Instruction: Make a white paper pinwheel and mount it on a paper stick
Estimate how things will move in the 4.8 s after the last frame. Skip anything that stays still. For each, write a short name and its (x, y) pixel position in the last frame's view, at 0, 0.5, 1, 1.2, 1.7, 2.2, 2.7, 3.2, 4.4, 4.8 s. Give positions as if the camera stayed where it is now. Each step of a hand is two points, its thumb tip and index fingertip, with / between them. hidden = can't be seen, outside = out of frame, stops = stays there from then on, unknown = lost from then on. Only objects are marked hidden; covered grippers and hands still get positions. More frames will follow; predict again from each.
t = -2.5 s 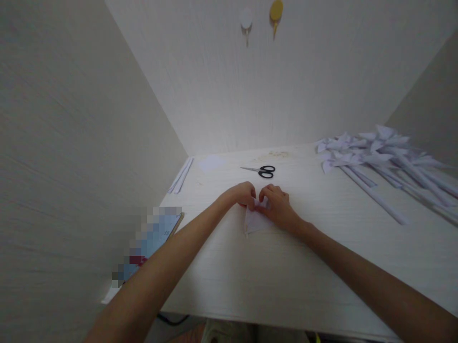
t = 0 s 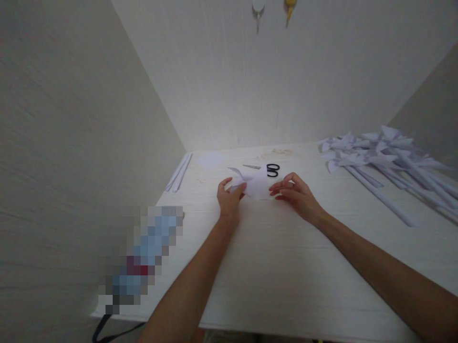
left hand: (246, 184)/(232, 179) (247, 184)/(233, 179) (254, 186)/(240, 179) (258, 188)/(245, 180) (256, 187)/(242, 176) stops
right hand: (278, 191)/(284, 187) (273, 202)/(271, 202) (272, 193)/(271, 194) (272, 191)/(269, 193) (271, 191)/(267, 192) (272, 191)/(269, 193) (272, 192)/(268, 195) (270, 196)/(264, 199) (272, 191)/(268, 194) (272, 190)/(268, 194)

